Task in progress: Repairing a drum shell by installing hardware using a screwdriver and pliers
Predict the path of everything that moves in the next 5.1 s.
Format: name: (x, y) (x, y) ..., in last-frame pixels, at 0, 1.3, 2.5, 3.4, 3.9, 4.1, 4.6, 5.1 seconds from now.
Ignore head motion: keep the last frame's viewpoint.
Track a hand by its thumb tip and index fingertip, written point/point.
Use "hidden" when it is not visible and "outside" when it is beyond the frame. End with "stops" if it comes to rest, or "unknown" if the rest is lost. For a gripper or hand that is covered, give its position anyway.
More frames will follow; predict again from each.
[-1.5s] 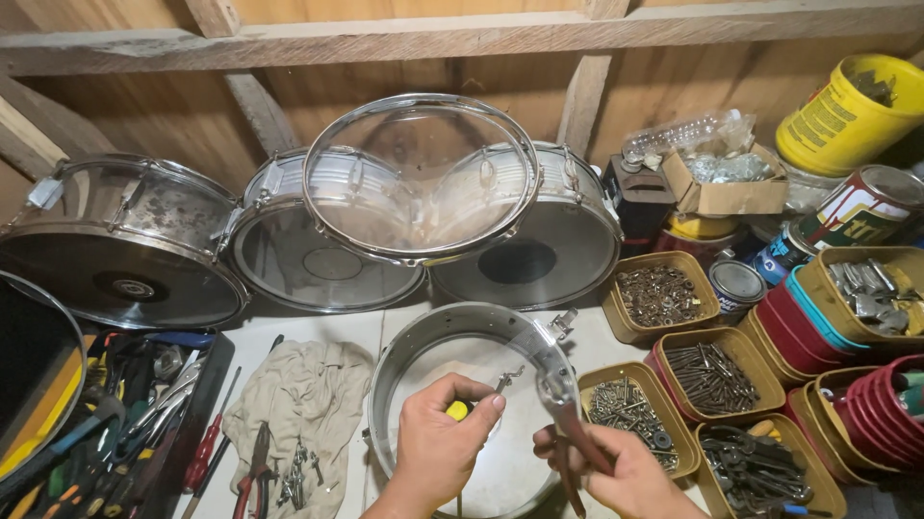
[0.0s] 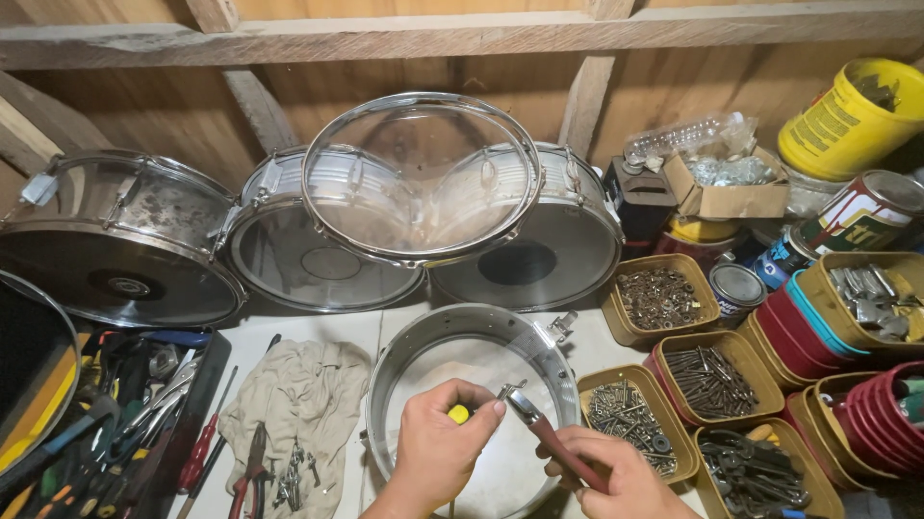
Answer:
green and yellow screwdriver: (458, 420) (465, 425) (373, 352) (377, 344) (401, 309) (399, 314) (386, 321) (395, 318)
red-handled cutting pliers: (549, 435) (551, 442) (563, 445) (562, 447) (554, 463) stops
small bent metal bracket: (511, 391) (517, 400) (517, 410) (514, 412) (504, 426) stops
left hand: (500, 404)/(494, 413) (506, 415)/(502, 419) (291, 303)/(283, 297) (313, 285)/(294, 270) (370, 233)/(335, 222) (356, 243)/(329, 229) (319, 277)/(321, 241) (349, 245)/(326, 230)
right hand: (585, 489)/(539, 463) (582, 490)/(578, 498) (592, 483)/(576, 476) (587, 484)/(574, 481) (577, 495)/(559, 483) (575, 503)/(564, 499) (575, 499)/(562, 500) (580, 500)/(571, 497)

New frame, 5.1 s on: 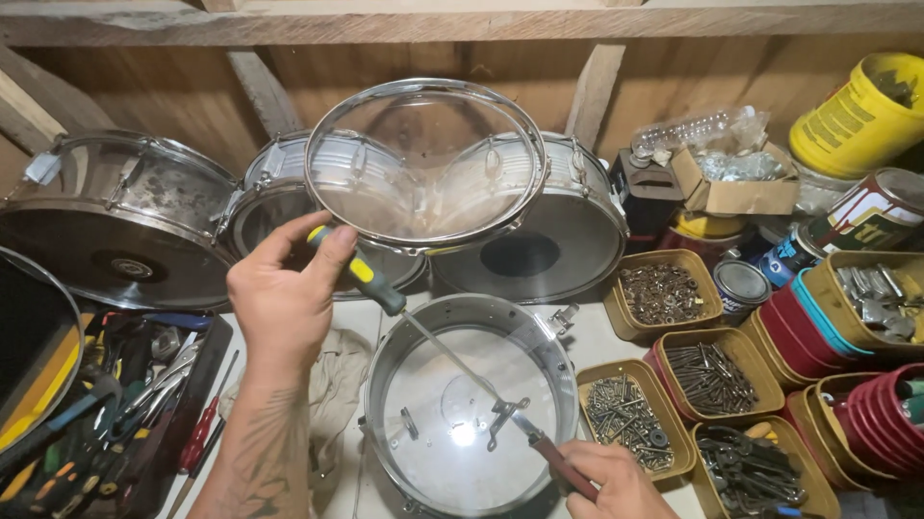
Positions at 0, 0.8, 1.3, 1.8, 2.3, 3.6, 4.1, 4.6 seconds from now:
green and yellow screwdriver: (394, 304) (391, 307) (393, 312) (386, 304) (462, 391) (463, 400) (452, 392) (419, 387)
red-handled cutting pliers: (550, 453) (546, 451) (540, 456) (541, 453) (551, 434) (551, 438) (550, 430) (533, 415)
small bent metal bracket: (504, 417) (499, 415) (494, 423) (492, 416) (506, 389) (509, 393) (501, 377) (468, 365)
left hand: (349, 229)/(326, 214) (337, 230)/(338, 224) (351, 248)/(327, 219) (340, 251)/(326, 213) (502, 416)/(501, 377) (500, 409)/(494, 409) (489, 392)/(484, 398) (457, 385)/(452, 384)
right hand: (576, 491)/(566, 488) (573, 484)/(571, 491) (558, 491)/(554, 492) (565, 487)/(564, 494) (582, 473)/(552, 462) (578, 481)/(555, 474) (579, 475)/(550, 469) (544, 459)/(538, 458)

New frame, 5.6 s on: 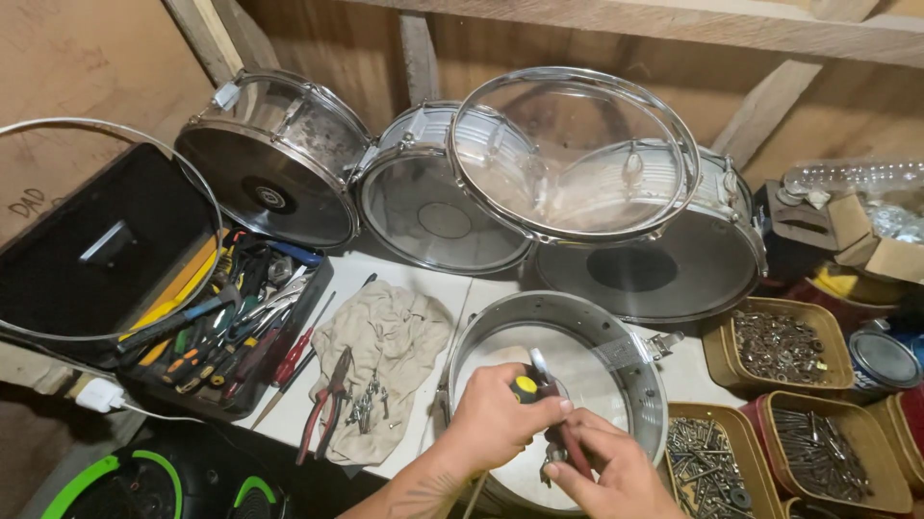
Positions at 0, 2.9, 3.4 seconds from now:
green and yellow screwdriver: (517, 401) hidden (674, 483)
red-handled cutting pliers: (560, 411) (471, 340) (471, 340)
right hand: (545, 465)/(560, 463) (806, 455)/(820, 433) (788, 447)/(804, 423)

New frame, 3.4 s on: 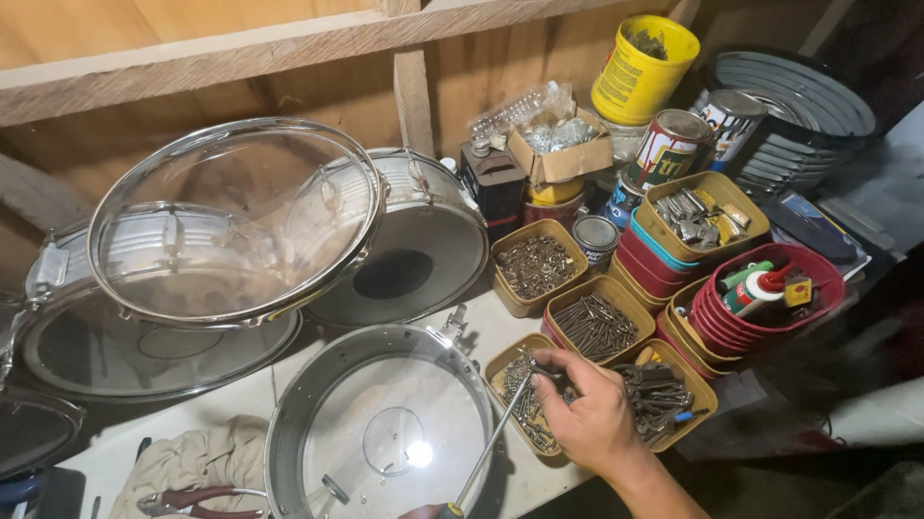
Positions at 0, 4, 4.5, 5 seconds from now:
green and yellow screwdriver: (471, 482) hidden hidden (397, 490)
small bent metal bracket: (537, 366) (534, 419) (532, 417) (518, 397)
right hand: (537, 380)/(538, 353) (533, 429)/(543, 415) (534, 435)/(539, 411) (523, 403)/(517, 393)

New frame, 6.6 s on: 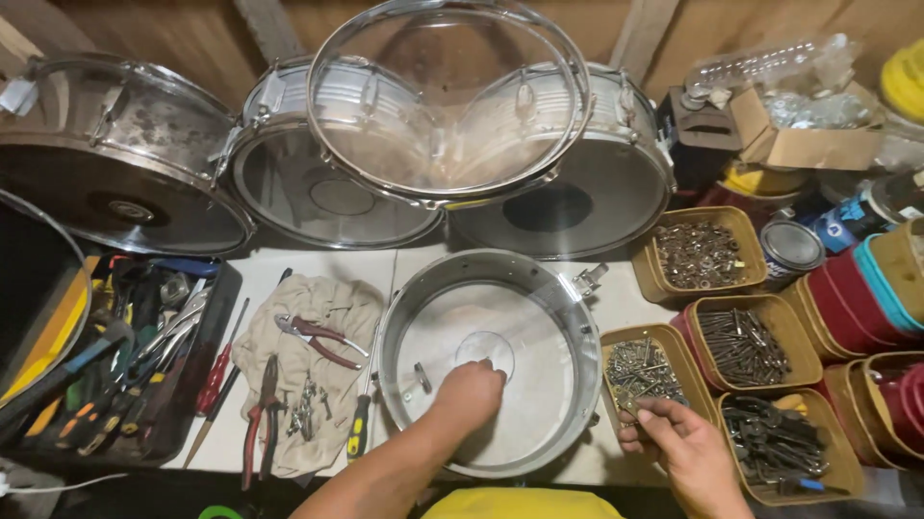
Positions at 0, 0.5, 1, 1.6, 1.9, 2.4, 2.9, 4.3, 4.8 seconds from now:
small bent metal bracket: (630, 415) (659, 430) (641, 412) (585, 371) (581, 363) (578, 367) hidden (516, 419) (479, 425)
left hand: (489, 394)/(490, 391) (492, 394)/(494, 395) (485, 392)/(499, 386) (407, 335)/(407, 319) (299, 346)/(297, 341) (270, 387)/(275, 380) (430, 389)/(435, 387) (505, 424)/(509, 414) (470, 429)/(471, 420)
right hand: (643, 413)/(633, 405) (671, 443)/(662, 429) (656, 421)/(643, 408) (602, 389)/(593, 372) (596, 380)/(587, 367) (594, 382)/(585, 369) (589, 407)/(577, 397) (644, 398)/(637, 389) (618, 379)/(621, 360)

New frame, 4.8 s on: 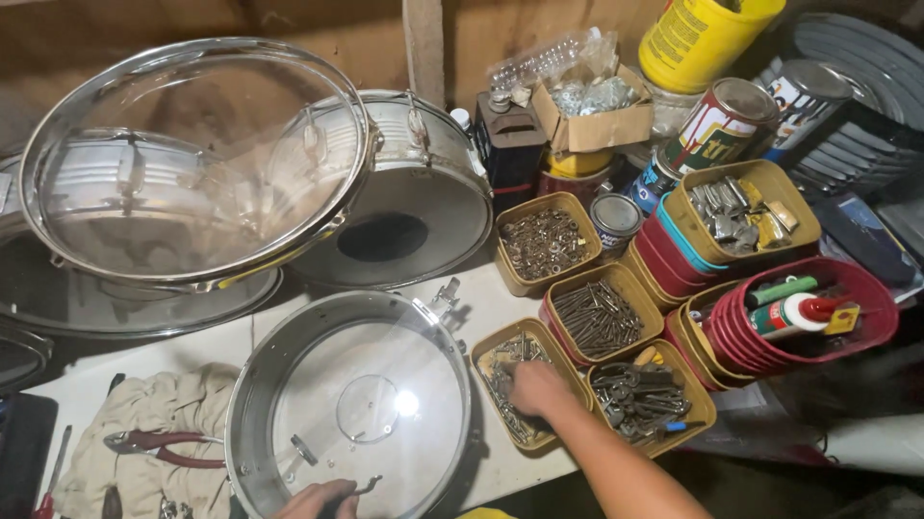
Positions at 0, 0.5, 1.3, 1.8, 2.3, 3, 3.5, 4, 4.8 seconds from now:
small bent metal bracket: (364, 487) (360, 482) (355, 482) (343, 492) (363, 482) (379, 470) (373, 457) (379, 459) (371, 466)
left hand: (353, 496)/(355, 484) (349, 493)/(352, 481) (343, 494)/(348, 482) (330, 505)/(332, 489) (353, 492)/(356, 477) (401, 463)/(400, 455) (380, 462)/(389, 452) (384, 464)/(391, 457) (369, 475)/(381, 468)
right hand: (498, 388)/(501, 367) (556, 404)/(519, 361) (537, 410)/(524, 412) (500, 377)/(501, 374) (503, 368)/(515, 370) (423, 423)/(424, 424) (397, 444)/(398, 441) (395, 460)/(401, 454) (401, 458)/(401, 431)

